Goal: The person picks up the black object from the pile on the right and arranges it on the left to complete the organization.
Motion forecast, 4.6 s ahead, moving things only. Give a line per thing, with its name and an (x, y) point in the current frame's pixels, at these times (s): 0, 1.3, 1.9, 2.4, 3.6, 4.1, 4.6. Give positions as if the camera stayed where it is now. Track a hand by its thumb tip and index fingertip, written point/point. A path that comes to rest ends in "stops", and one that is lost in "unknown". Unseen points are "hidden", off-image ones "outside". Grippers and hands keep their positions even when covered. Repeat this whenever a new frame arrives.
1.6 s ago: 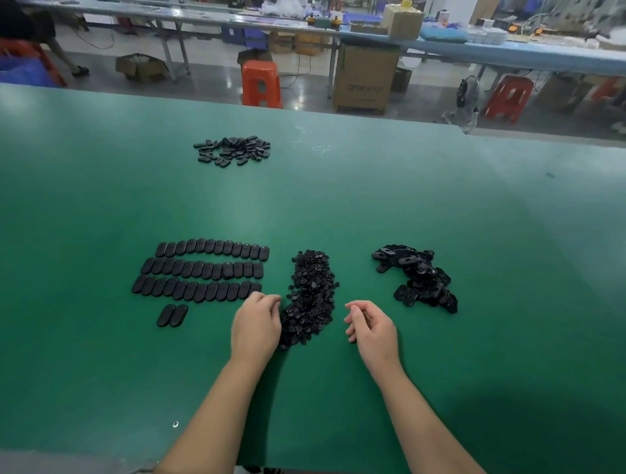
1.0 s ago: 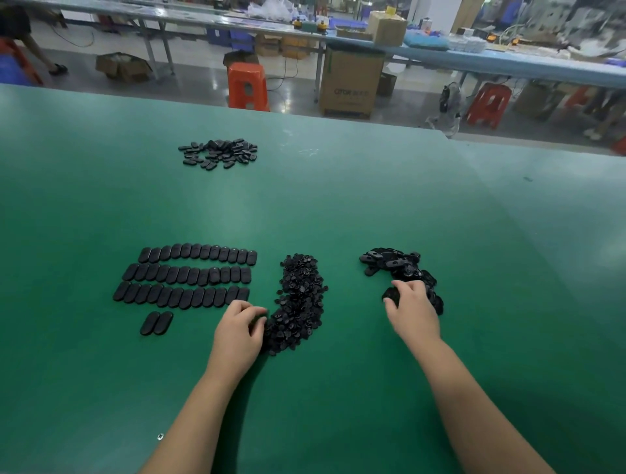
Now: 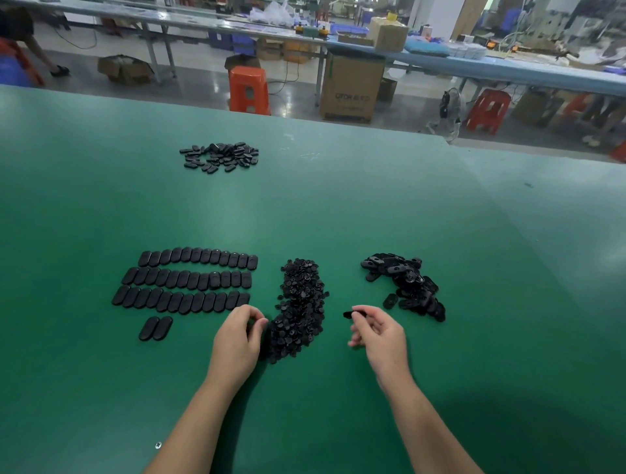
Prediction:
left hand: (261, 320)/(262, 325) (319, 315)/(322, 310) (323, 314)/(325, 314) (340, 317)/(344, 319) (345, 320)/(346, 324) stops
right hand: (353, 318)/(351, 312) (350, 327)/(348, 320) (354, 327)/(349, 318) (351, 327)/(347, 321) (355, 325)/(349, 320) (355, 325)/(347, 320) (355, 333)/(348, 319)

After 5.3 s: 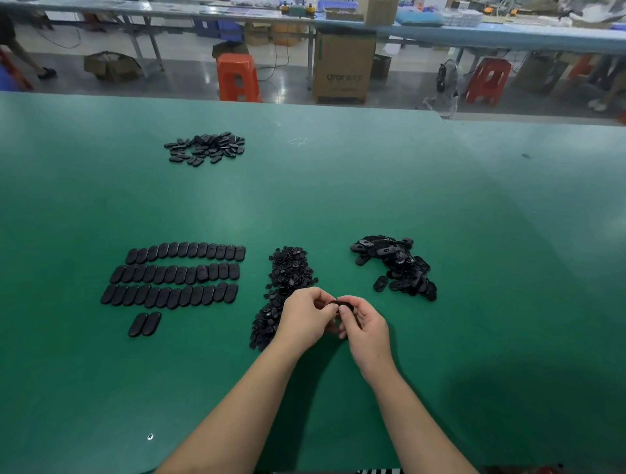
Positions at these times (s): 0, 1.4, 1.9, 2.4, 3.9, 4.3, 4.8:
black oval plastic shell: (341, 304) (196, 320) (185, 317) stops
black oval plastic shell: (380, 283) (380, 283) (380, 283) (380, 283) (357, 302) (358, 291) (342, 308)
left hand: (332, 306)/(334, 309) (198, 328)/(187, 327) (180, 328)/(181, 325) (254, 296)/(271, 283) (254, 299)/(260, 294) (257, 298)/(259, 297) (246, 291)/(251, 295)
right hand: (342, 309)/(337, 303) (345, 307)/(336, 305) (343, 309)/(334, 308) (342, 311)/(333, 309) (362, 302)/(358, 294) (359, 295)/(359, 296) (345, 309)/(341, 297)

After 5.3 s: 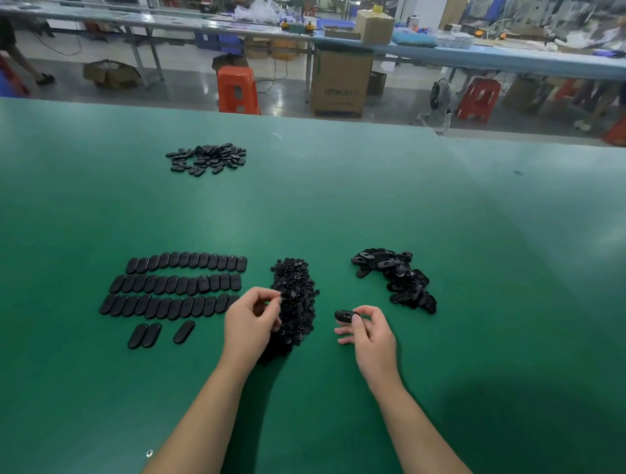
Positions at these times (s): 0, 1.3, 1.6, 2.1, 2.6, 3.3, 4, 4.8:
black oval plastic shell: (346, 316) (358, 323) (352, 315) (348, 314) stops
left hand: (276, 302)/(280, 301) (350, 316)/(355, 314) (337, 319)/(343, 318) (338, 318)/(339, 317) (340, 316)/(336, 314) (339, 314)/(339, 317) (342, 314)/(339, 314) (339, 319)/(339, 319)
right hand: (356, 318)/(353, 317) (344, 328)/(341, 331) (353, 320)/(341, 318) (351, 319)/(337, 320) (350, 320)/(339, 328) (357, 318)/(341, 327) (356, 316)/(338, 320) (348, 320)/(341, 318)

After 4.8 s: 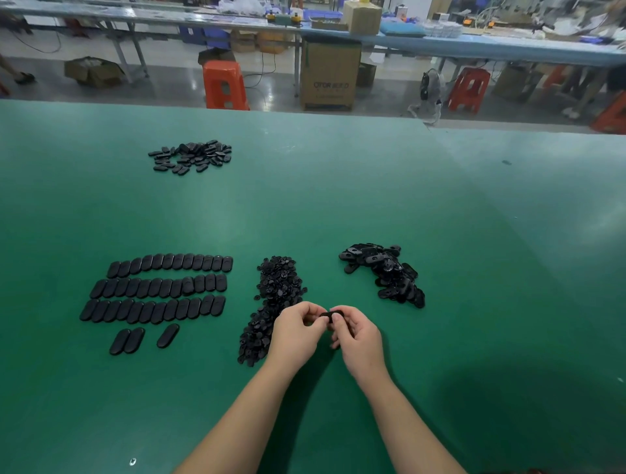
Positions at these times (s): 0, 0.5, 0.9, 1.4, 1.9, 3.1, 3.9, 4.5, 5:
black oval plastic shell: (332, 315) (335, 312) (337, 313) (315, 314) (180, 342) (158, 342) stops
left hand: (326, 317)/(326, 317) (329, 315)/(329, 316) (329, 317)/(331, 315) (311, 322)/(308, 315) (181, 355)/(169, 343) (253, 298)/(259, 293) (246, 298)/(246, 309) stops
right hand: (335, 318)/(329, 316) (336, 317)/(331, 313) (336, 317)/(334, 314) (337, 316)/(331, 305) (338, 317)/(330, 309) (337, 319)/(329, 314) (331, 272)/(341, 255) (344, 290)/(349, 271) (344, 289)/(350, 276)

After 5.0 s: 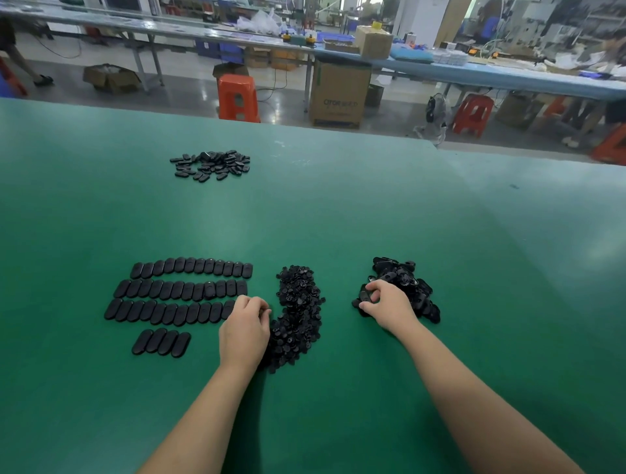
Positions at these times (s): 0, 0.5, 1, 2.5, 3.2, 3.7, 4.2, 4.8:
black oval plastic shell: (365, 295) (357, 307) (339, 317) (340, 316) (345, 319) (347, 317) stops
left hand: (264, 309)/(264, 312) (265, 312)/(266, 308) (260, 310)/(259, 293) (304, 308)/(311, 303) (334, 314)/(340, 316) (347, 319)/(345, 317) (343, 317)/(343, 314) (342, 316)/(344, 316)
right hand: (361, 301)/(367, 289) (358, 308)/(357, 297) (346, 325)/(340, 320) (347, 324)/(342, 316) (346, 325)/(342, 315) (351, 323)/(348, 320) stops

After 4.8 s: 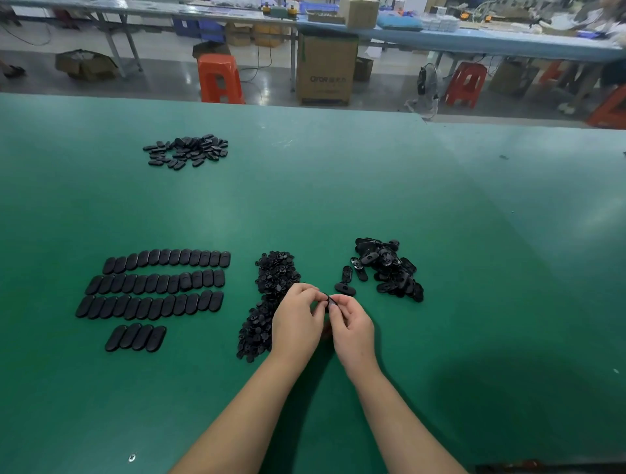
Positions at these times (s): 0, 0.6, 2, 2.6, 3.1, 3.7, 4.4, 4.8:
black oval plastic shell: (331, 301) (327, 306) (333, 304) (250, 320) (178, 335) stops
left hand: (321, 301)/(323, 300) (320, 303)/(324, 299) (321, 305)/(326, 304) (243, 294)/(249, 290) (179, 329)/(173, 329) (235, 308)/(239, 300) (243, 302)/(248, 301) (235, 311)/(244, 299)
right hand: (331, 305)/(327, 301) (331, 307)/(325, 305) (331, 307)/(329, 304) (332, 305)/(325, 307) (330, 307)/(323, 310) (328, 308)/(320, 311) (343, 294)/(335, 289) (345, 297)/(345, 292)

